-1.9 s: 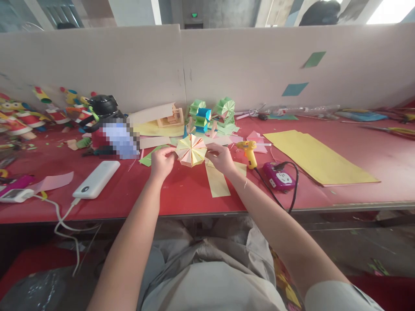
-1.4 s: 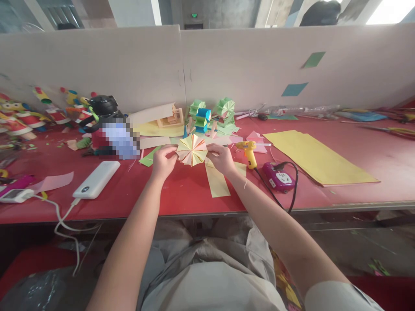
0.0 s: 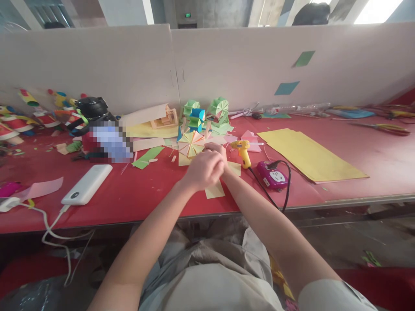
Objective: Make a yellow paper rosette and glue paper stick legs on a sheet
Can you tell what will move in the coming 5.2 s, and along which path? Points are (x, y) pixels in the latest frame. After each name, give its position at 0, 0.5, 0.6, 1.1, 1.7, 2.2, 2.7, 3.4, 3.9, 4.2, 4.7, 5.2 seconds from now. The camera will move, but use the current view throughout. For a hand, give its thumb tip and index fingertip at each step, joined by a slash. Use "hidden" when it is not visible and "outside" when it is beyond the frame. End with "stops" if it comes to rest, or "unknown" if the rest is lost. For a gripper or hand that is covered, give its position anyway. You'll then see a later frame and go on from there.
yellow and pink pleated paper rosette: (191, 143) (192, 142) (190, 143) (189, 148) (195, 143) (171, 137) (160, 142) stops
left hand: (220, 160)/(220, 165) (170, 151)/(168, 139) (177, 151)/(177, 143) (176, 152)/(176, 153) (176, 151)/(175, 148) (164, 145)/(165, 146) (186, 161)/(186, 157) (186, 153)/(186, 152) (182, 155)/(182, 153) (184, 157)/(183, 160) (186, 160)/(184, 160) (186, 161)/(187, 158)

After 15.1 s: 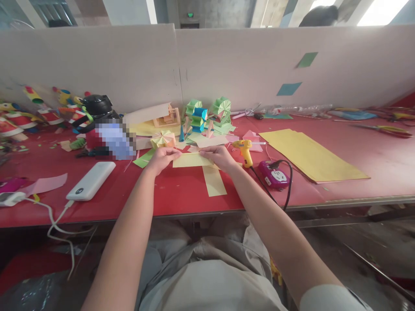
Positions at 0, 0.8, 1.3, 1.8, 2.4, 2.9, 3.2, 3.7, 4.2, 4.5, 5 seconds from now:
pale yellow paper strip: (192, 160) (192, 164) stops
left hand: (183, 153)/(182, 154) (191, 158)/(189, 157) (192, 160)/(190, 158) (193, 159)/(191, 157) (191, 159)/(189, 156) (193, 159)/(190, 157) (193, 160)/(191, 158) (193, 162)/(190, 160) (194, 166)/(190, 163) (193, 162)/(190, 162) (192, 160)/(189, 160)
right hand: (199, 153)/(199, 152) (196, 156)/(195, 155) (196, 157)/(195, 157) (195, 158)/(194, 157) (197, 156)/(195, 155) (196, 158)/(195, 157) stops

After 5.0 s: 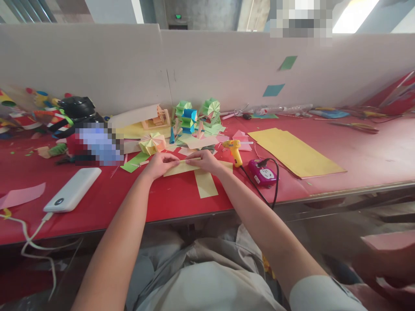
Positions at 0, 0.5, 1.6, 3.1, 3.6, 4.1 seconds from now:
left hand: (182, 162)/(180, 162) (178, 162)/(175, 159) (174, 156)/(173, 158) (184, 162)/(182, 161) stops

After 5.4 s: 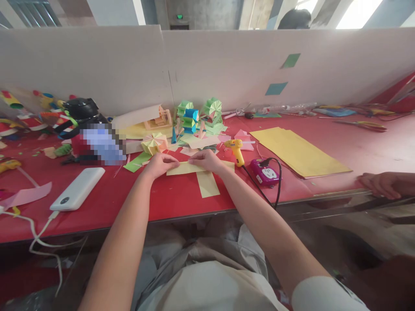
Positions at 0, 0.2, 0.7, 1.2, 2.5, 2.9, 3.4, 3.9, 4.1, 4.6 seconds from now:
left hand: (183, 164)/(179, 163) (181, 164)/(178, 164) (179, 160)/(178, 158) (177, 158)/(176, 156) (176, 156)/(175, 156) (177, 157)/(176, 154) (181, 158)/(179, 156) (185, 159)/(184, 157) stops
right hand: (188, 162)/(188, 162) (188, 161)/(189, 163) (190, 159)/(189, 158) (190, 156)/(192, 159) (191, 154)/(194, 158) (191, 153)/(190, 156) (190, 155)/(190, 156) (188, 158)/(188, 158) stops

